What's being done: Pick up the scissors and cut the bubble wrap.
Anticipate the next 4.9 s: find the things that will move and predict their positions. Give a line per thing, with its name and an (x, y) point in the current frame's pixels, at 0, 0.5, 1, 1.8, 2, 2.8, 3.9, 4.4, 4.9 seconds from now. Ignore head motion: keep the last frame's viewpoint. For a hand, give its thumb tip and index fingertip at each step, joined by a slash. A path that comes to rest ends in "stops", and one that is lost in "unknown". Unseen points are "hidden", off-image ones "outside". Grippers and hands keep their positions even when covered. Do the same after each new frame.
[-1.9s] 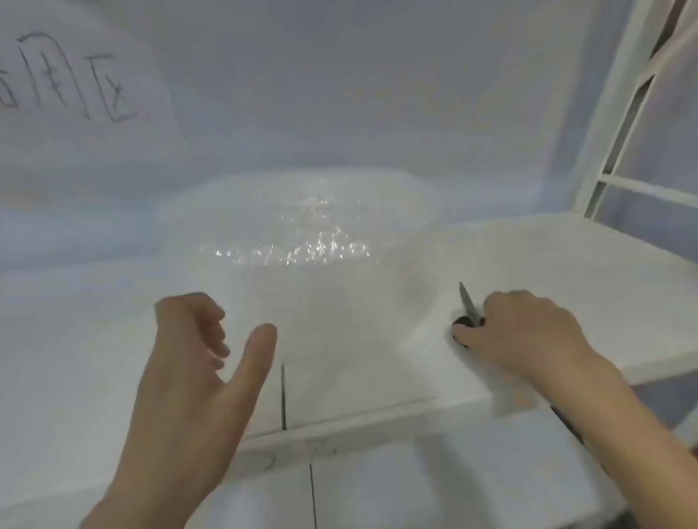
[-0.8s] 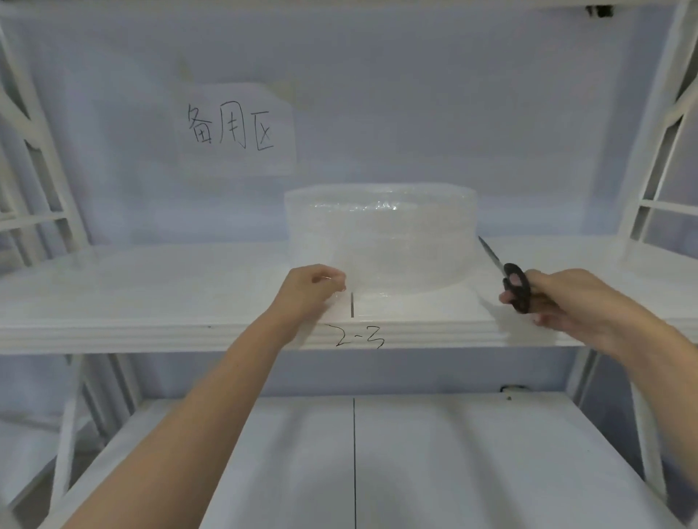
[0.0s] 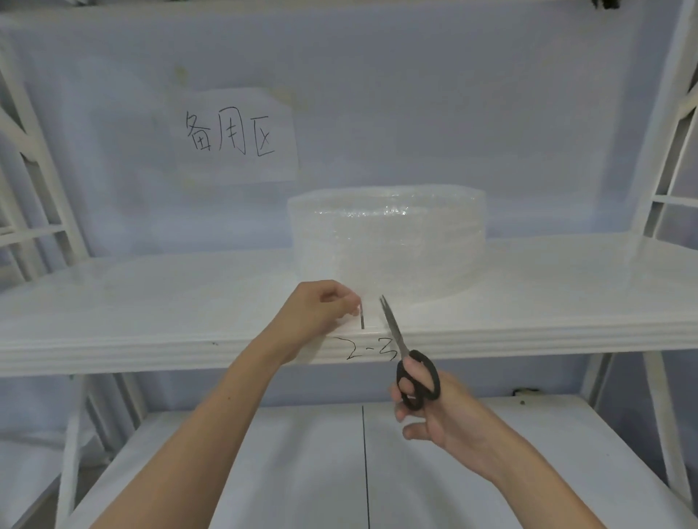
black-handled scissors: (405, 353) (394, 352) (383, 331) (382, 327) (380, 322) (378, 321) (374, 309) stops
left hand: (357, 297)/(358, 307) (367, 298)/(367, 307) (364, 298)/(364, 304) (363, 305)/(362, 307) (366, 308)/(361, 311) (356, 284)/(360, 303) (360, 293)/(363, 310) (355, 270)/(363, 303) (353, 279)/(359, 296)
right hand: (397, 363)/(409, 393) (391, 363)/(399, 406) (379, 336)/(383, 377) (374, 336)/(389, 371) (376, 328)/(386, 364) (374, 330)/(385, 364) (371, 316)/(378, 352) (366, 317)/(378, 354) (367, 322)/(378, 357)

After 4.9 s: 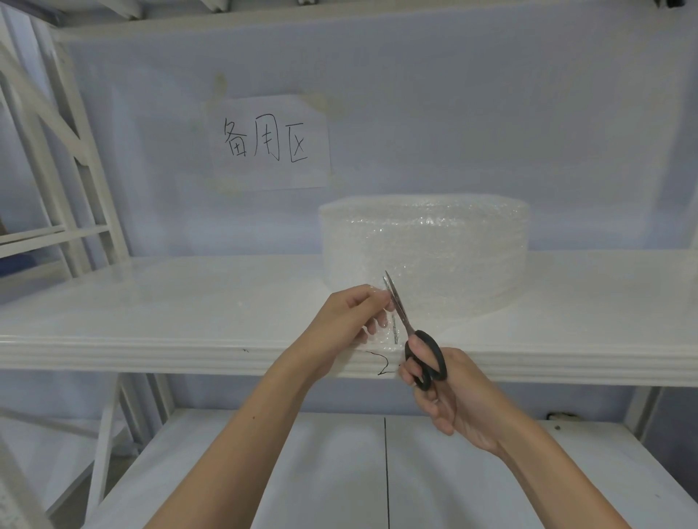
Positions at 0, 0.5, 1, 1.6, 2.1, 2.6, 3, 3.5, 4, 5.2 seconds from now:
black-handled scissors: (411, 332) (414, 340) (406, 320) (411, 324) (416, 334) (406, 318) (403, 312) (398, 295) stops
left hand: (388, 293)/(395, 311) (389, 291)/(396, 313) (393, 296)/(397, 321) (394, 301)/(395, 326) (397, 305)/(396, 330) (400, 312)/(398, 334) (396, 318)/(398, 338) (399, 312)/(400, 332) (402, 311)/(391, 341) (386, 288)/(387, 303)
right hand: (404, 340)/(415, 377) (401, 348)/(414, 388) (399, 329)/(404, 369) (405, 331)/(414, 369) (409, 344)/(419, 383) (399, 328)/(410, 363) (392, 317)/(394, 354) (389, 301)/(390, 342) stops

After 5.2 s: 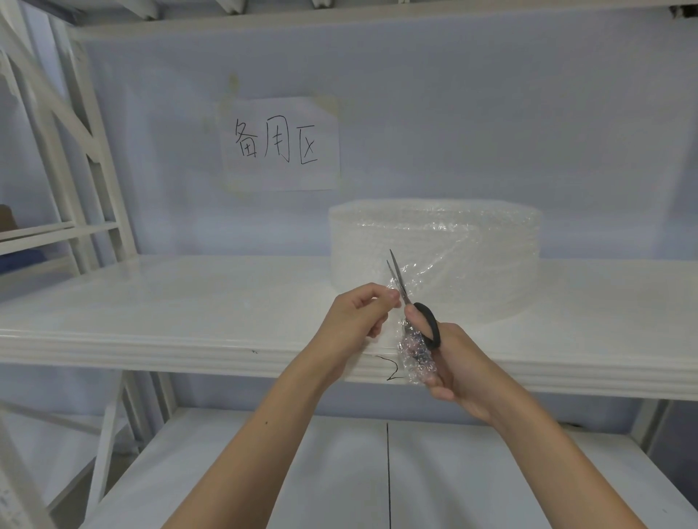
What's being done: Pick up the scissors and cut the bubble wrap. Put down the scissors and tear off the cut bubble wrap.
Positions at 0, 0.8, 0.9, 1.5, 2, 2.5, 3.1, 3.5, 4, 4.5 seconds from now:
black-handled scissors: (408, 304) (408, 298) (408, 298) (406, 289) (405, 284) (555, 274) (559, 314) (551, 313) stops
small clear piece of bubble wrap: (387, 310) (389, 309) (389, 309) (389, 308) (388, 306) (387, 299) (390, 300) (390, 300) (353, 293) (335, 311)
left hand: (397, 293)/(399, 308) (398, 300)/(402, 310) (398, 300)/(402, 310) (400, 298)/(400, 314) (398, 299)/(399, 315) (391, 290)/(395, 311) (392, 294)/(393, 317) (391, 294)/(396, 314) (358, 275)/(364, 289) (330, 296)/(336, 292)
right hand: (400, 309)/(406, 349) (400, 304)/(406, 341) (399, 303)/(407, 342) (400, 294)/(408, 335) (398, 288)/(405, 333) (516, 284)/(511, 302) (565, 299)/(582, 329) (564, 294)/(588, 307) (364, 295)/(364, 290) (330, 291)/(330, 299)

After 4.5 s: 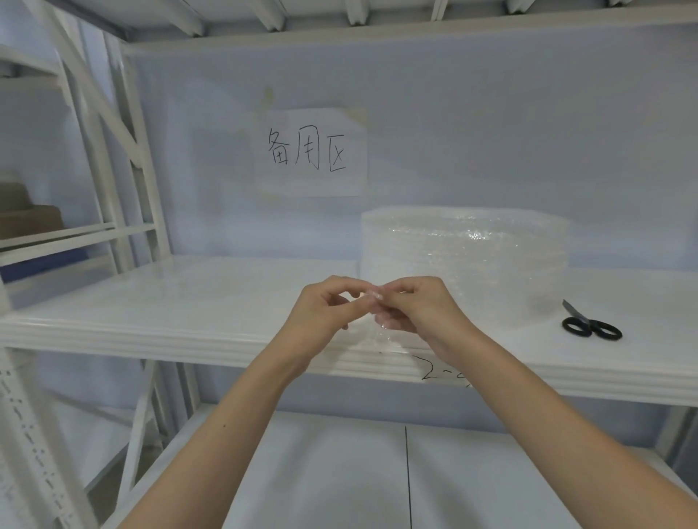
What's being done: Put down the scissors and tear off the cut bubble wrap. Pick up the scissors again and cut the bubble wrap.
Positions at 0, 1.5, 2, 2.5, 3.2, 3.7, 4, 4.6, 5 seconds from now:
black-handled scissors: (586, 322) (586, 322) (586, 322) (586, 322) (586, 322) (582, 318) (589, 320) (645, 305) (547, 374)
small clear piece of bubble wrap: (377, 311) (348, 309) (307, 298) (255, 300) hidden hidden hidden hidden hidden
left hand: (374, 297)/(380, 293) (347, 313)/(347, 297) (306, 301)/(304, 298) (245, 302)/(243, 313) (351, 294)/(356, 300) (460, 309)/(466, 317) (457, 323)/(464, 316) (446, 304)/(458, 313) (458, 325)/(461, 330)
right hand: (372, 292)/(371, 300) (359, 294)/(360, 292) (323, 283)/(320, 283) (270, 282)/(276, 281) (408, 299)/(415, 323) (578, 309)/(616, 332) (583, 323)/(617, 325) (662, 326)/(621, 325) (545, 400)/(530, 415)

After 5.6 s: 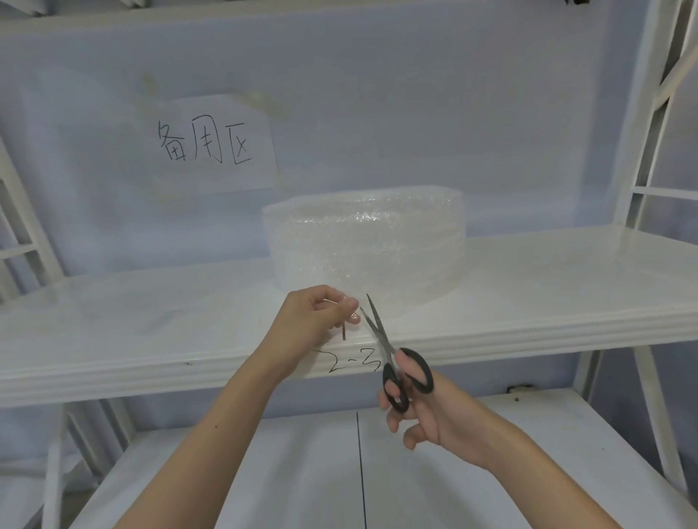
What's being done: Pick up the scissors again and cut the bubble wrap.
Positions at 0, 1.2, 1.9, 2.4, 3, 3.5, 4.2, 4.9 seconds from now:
black-handled scissors: (390, 351) (379, 332) (380, 334) (375, 325) (372, 321) (374, 322) (367, 323) (363, 315)
left hand: (355, 297)/(351, 307) (362, 305)/(353, 313) (359, 304)/(354, 313) (359, 303)/(351, 312) (362, 311)/(358, 319) (350, 282)/(349, 312) (341, 292)/(346, 316) (345, 294)/(347, 318)
right hand: (390, 357)/(396, 400) (376, 336)/(387, 374) (380, 339)/(394, 380) (373, 328)/(386, 368) (371, 323)/(385, 363) (372, 326)/(388, 363) (366, 326)/(382, 369) (362, 317)/(377, 361)

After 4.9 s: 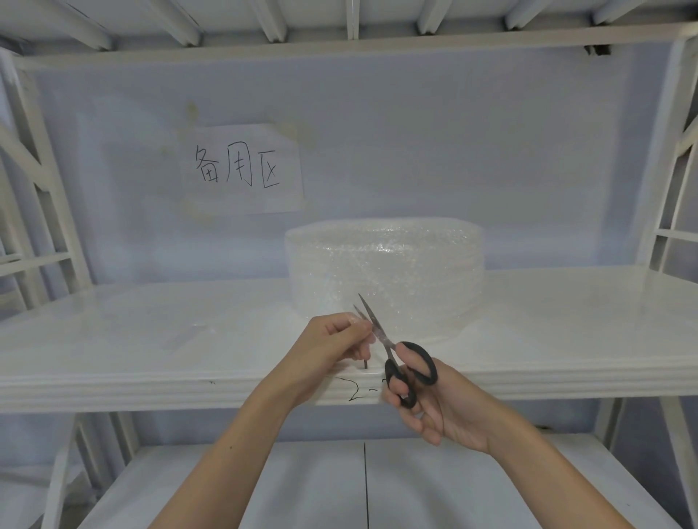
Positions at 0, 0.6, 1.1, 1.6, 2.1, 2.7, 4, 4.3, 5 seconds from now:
black-handled scissors: (389, 346) (389, 342) (390, 346) (389, 344) (394, 351) (383, 332) (387, 340) (376, 328) (371, 314)
left hand: (370, 322)/(373, 347) (375, 332)/(376, 354) (366, 308)/(363, 337) (364, 312)/(364, 338) (365, 313)/(367, 338) (371, 322)/(372, 344) (359, 312)/(364, 337) (361, 313)/(366, 336) (365, 317)/(368, 336)
right hand: (390, 348)/(402, 393) (388, 344)/(403, 389) (388, 351)/(404, 390) (385, 351)/(404, 392) (391, 360)/(406, 397) (378, 341)/(392, 379) (379, 350)/(398, 391) (362, 333)/(377, 375) (362, 317)/(361, 357)

